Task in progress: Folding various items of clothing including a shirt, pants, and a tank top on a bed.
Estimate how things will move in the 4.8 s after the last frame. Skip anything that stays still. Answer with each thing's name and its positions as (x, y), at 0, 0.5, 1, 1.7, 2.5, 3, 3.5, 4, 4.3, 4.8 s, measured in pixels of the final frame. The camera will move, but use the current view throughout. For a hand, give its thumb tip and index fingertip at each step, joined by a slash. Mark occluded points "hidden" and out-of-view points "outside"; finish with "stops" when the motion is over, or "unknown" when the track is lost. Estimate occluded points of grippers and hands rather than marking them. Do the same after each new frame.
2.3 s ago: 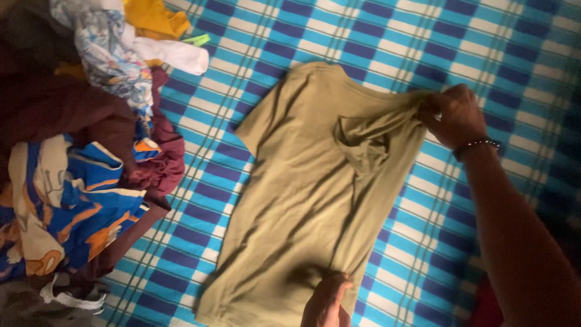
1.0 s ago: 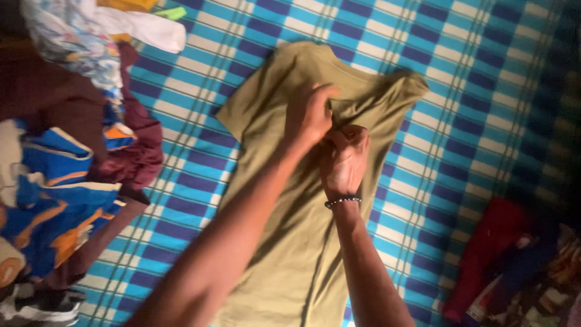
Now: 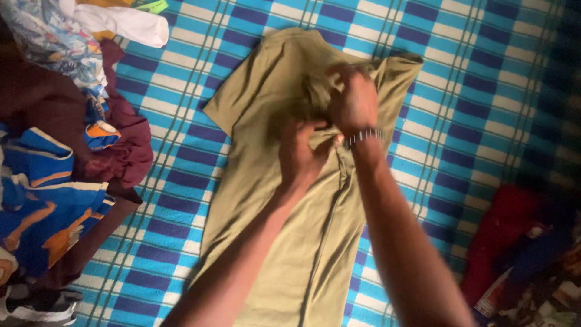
olive green t-shirt: (295, 177) (298, 174) (298, 179) (296, 173) (287, 170) (294, 171) (328, 183) (332, 182) (336, 181) (327, 185)
left hand: (335, 136)/(318, 126) (326, 130)/(304, 117) (310, 144)/(311, 135) (359, 168)/(363, 153) (236, 81)/(208, 64) (273, 64)/(250, 45) (366, 46)/(359, 36) (355, 85)/(344, 84) (337, 82)/(330, 85) (332, 87)/(338, 100)
right hand: (335, 89)/(334, 74) (330, 65)/(332, 55) (365, 163)/(363, 152) (394, 70)/(397, 72) (225, 213)/(226, 211) (207, 261)/(218, 239) (311, 290)/(319, 274) (301, 291)/(325, 283) (315, 297)/(343, 281) (338, 137)/(350, 122)

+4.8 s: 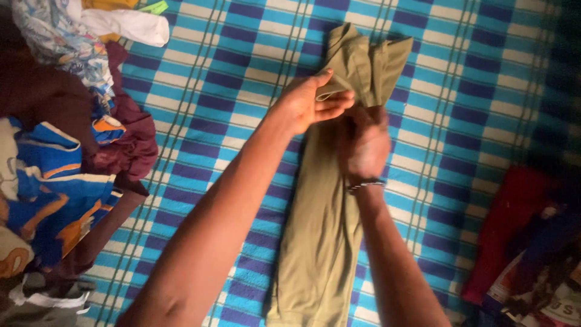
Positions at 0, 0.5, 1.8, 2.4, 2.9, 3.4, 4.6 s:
olive green t-shirt: (329, 177) (334, 177) (334, 175) (338, 172) (342, 164) (328, 158) (329, 168)
left hand: (330, 74)/(338, 88) (314, 86)/(312, 95) (322, 128)/(312, 139) (314, 244)/(296, 232) (292, 273)/(278, 281) unknown
right hand: (338, 126)/(350, 110) (326, 129)/(331, 117) (381, 167)/(383, 151) (358, 62)/(364, 53) (341, 39)/(350, 39) (331, 66)/(344, 59) (323, 299)/(324, 293)

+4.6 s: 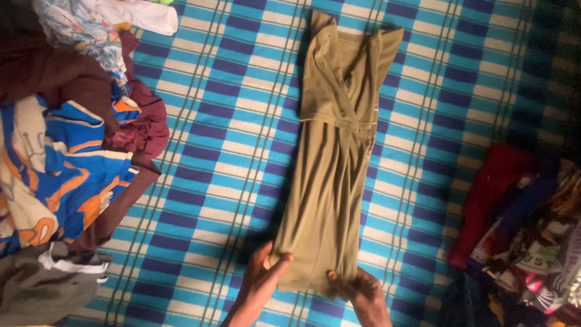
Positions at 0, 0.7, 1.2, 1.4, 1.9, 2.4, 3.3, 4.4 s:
olive green t-shirt: (333, 154) (331, 162) (345, 131) (343, 127) (338, 135) (316, 231) (330, 181) outside
left hand: (289, 258)/(282, 250) (296, 274)/(289, 271) (322, 150)/(326, 165) (307, 145)/(310, 159) (307, 203)/(297, 211) (280, 304)/(271, 297) (302, 215)/(290, 217) outside
right hand: (333, 278)/(332, 274) (331, 284)/(333, 275) (376, 171)/(382, 159) (382, 162)/(387, 168) (340, 216)/(348, 222) (328, 324)/(342, 306) (315, 185)/(329, 152) unknown

